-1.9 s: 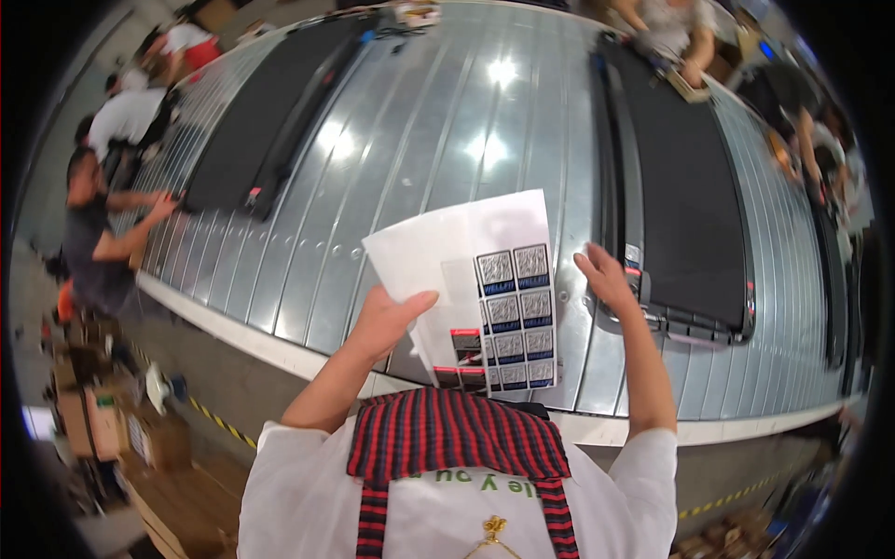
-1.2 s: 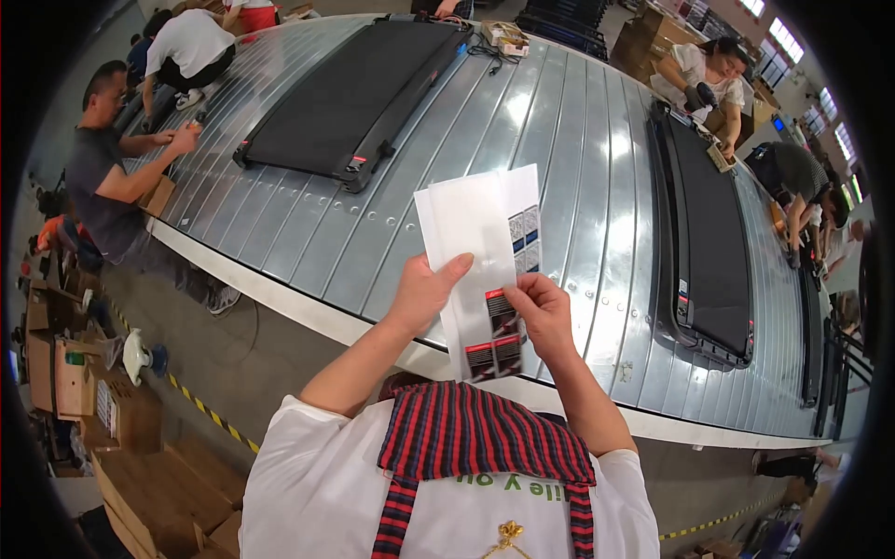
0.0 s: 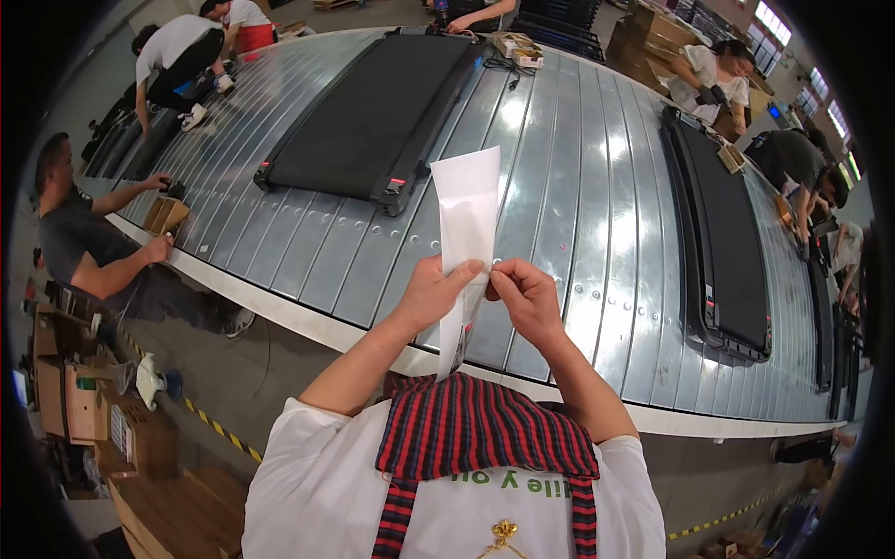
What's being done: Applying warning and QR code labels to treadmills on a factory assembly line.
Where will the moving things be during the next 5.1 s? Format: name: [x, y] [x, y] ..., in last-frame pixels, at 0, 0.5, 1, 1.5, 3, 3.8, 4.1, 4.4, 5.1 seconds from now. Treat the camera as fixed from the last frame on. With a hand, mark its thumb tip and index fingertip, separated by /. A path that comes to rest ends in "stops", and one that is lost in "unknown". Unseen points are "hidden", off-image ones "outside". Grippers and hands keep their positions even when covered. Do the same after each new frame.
bunch of white label sheets: [467, 249] [437, 245] [325, 208] [339, 203] [355, 213] [354, 213] [355, 215] [359, 219] [363, 219]
red and black warning label: hidden hidden [396, 212] [299, 217] [419, 184] stops
left hand: [477, 263]/[482, 268] [446, 257]/[454, 262] [325, 213]/[336, 212] [333, 208]/[347, 210] [369, 207]/[374, 204] [375, 203]/[379, 202] [379, 203]/[382, 202] [384, 203]/[387, 205] [388, 200]/[390, 204]
right hand: [495, 275]/[489, 278] [468, 269]/[462, 271] [415, 210]/[413, 212] [319, 215]/[314, 206] [426, 184]/[426, 188] [426, 183]/[428, 188] [428, 185]/[430, 189] [427, 186]/[430, 189] [423, 191]/[451, 185]

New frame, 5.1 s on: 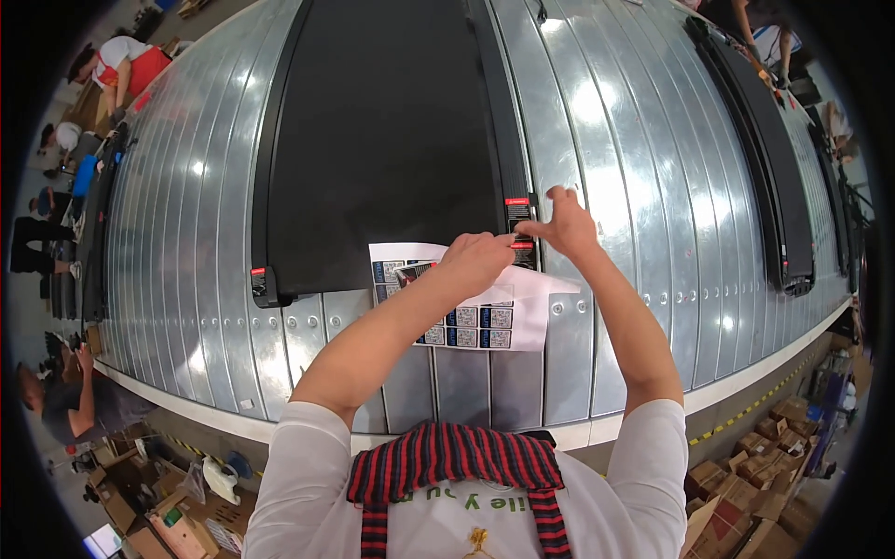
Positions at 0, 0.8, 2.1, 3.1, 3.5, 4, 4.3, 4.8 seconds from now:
bunch of white label sheets: [468, 305] [436, 341] [236, 400] [234, 414] [230, 413] [291, 375] [330, 405] [328, 400]
blue and white QR code label: hidden hidden hidden hidden hidden [253, 433] [293, 460] [284, 450]
red and black warning label: hidden [449, 404] [278, 474] [271, 480] [279, 482] [319, 447] hidden hidden
left hand: [493, 264]/[494, 266] [390, 340]/[397, 315] [228, 400]/[247, 381] [232, 416]/[249, 405] [227, 423]/[242, 406] [294, 402]/[302, 384] [323, 431]/[326, 415] [308, 419]/[313, 407]
right hand: [522, 223]/[553, 201] [496, 333]/[490, 312] [259, 441]/[245, 429] [255, 442]/[243, 433] [257, 440]/[256, 432] [277, 447]/[274, 447] [321, 461]/[310, 459] [300, 451]/[295, 450]

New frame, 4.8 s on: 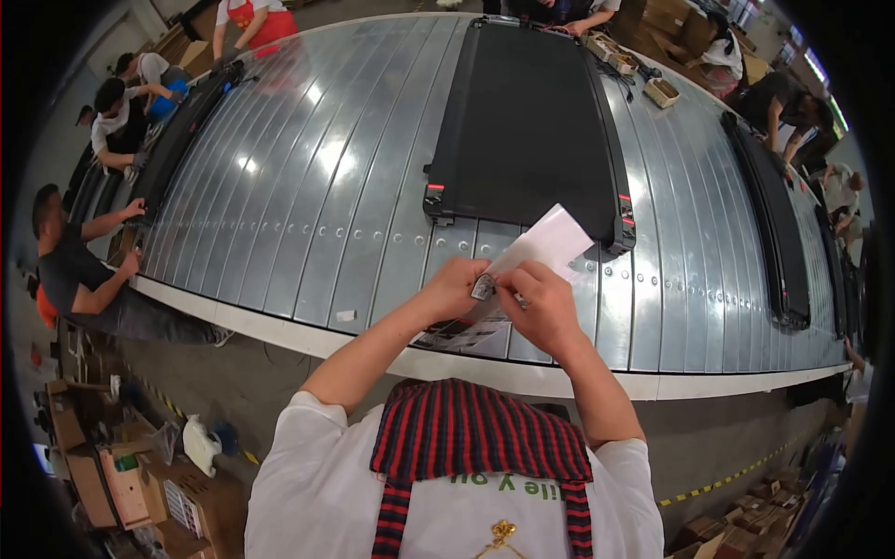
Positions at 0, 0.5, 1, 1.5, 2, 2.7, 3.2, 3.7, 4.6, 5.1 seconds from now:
bunch of white label sheets: [517, 266] [368, 261] [386, 250] [394, 241] [394, 242] [393, 239] [395, 237] [401, 237] [238, 275] [208, 416]
blue and white QR code label: [482, 286] [457, 209] [444, 171] [432, 172] [435, 174] [435, 175] [435, 175] [437, 176] [429, 177] [429, 177]
red and black warning label: hidden hidden hidden hidden hidden hidden hidden hidden [268, 322] [245, 445]
left hand: [486, 286]/[491, 278] [372, 238]/[374, 237] [407, 233]/[412, 233] [415, 222]/[422, 221] [415, 220]/[422, 220] [416, 216]/[420, 217] [417, 215]/[423, 214] [427, 211]/[429, 213] [206, 291]/[205, 284] [189, 439]/[189, 435]
right hand: [502, 288]/[503, 282] [479, 227]/[481, 230] [464, 186]/[464, 190] [449, 185]/[453, 188] [452, 187]/[454, 191] [454, 187]/[455, 191] [454, 186]/[456, 191] [453, 191]/[460, 187] [402, 283]/[396, 271] [367, 319]/[356, 310]

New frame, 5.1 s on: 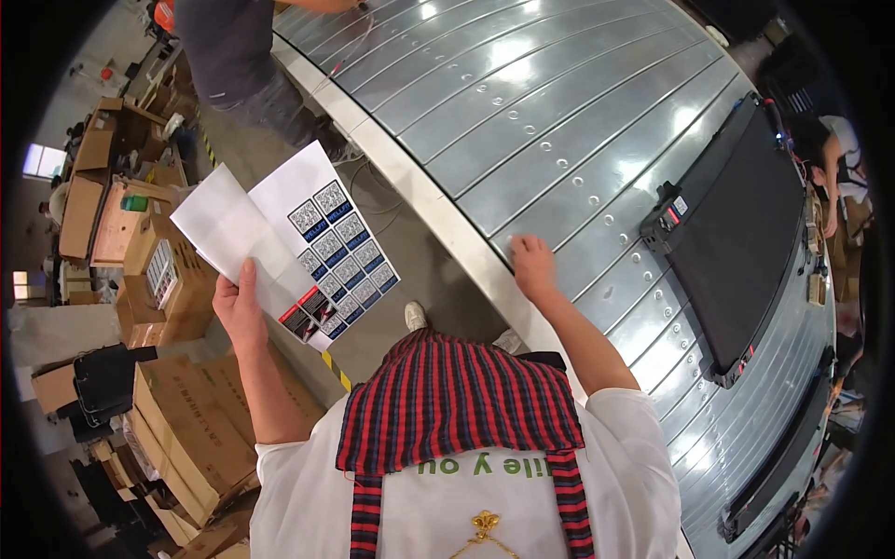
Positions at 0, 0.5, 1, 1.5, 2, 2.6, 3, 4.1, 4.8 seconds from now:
bunch of white label sheets: [291, 245] [262, 199] [321, 198] [395, 168] [512, 165] [516, 154] [514, 168] [538, 160] [557, 169]
red and black warning label: [317, 306] [291, 262] [312, 272] [408, 268] [505, 270] [509, 257] [518, 257] [560, 215] hidden
left hand: [247, 260]/[248, 251] [250, 218]/[254, 207] [270, 192]/[279, 175] [363, 177]/[374, 159] [499, 174]/[500, 160] [507, 161]/[503, 153] [504, 178]/[502, 169] [540, 194]/[534, 184] [556, 211]/[547, 207]
right hand: [522, 258]/[517, 241] [495, 250]/[504, 230] [384, 196]/[379, 194] [496, 203]/[512, 180] [537, 246]/[544, 228] [517, 233]/[515, 231] [527, 233]/[526, 235] [535, 234]/[541, 226] [548, 232]/[547, 228]

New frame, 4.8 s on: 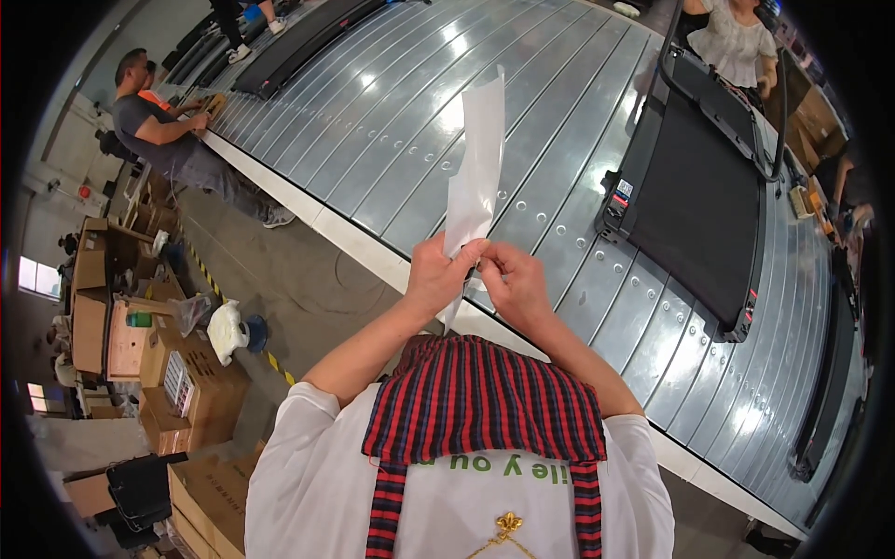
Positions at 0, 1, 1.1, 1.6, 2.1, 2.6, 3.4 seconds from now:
bunch of white label sheets: [473, 203] [445, 208] [464, 206] [456, 221] [377, 235] [271, 288] [236, 282]
red and black warning label: hidden [490, 234] [471, 251] [456, 214] [442, 180] [269, 228] [222, 253]
left hand: [481, 241]/[477, 240] [457, 235]/[457, 229] [466, 236]/[464, 230] [455, 262]/[456, 253] [367, 298]/[373, 285] [274, 340]/[279, 330] [239, 315]/[240, 304]
right hand: [483, 262]/[483, 258] [510, 250]/[510, 241] [467, 281]/[464, 266] [461, 285]/[452, 280] [451, 250]/[459, 201] [278, 273]/[285, 239] [236, 267]/[219, 252]

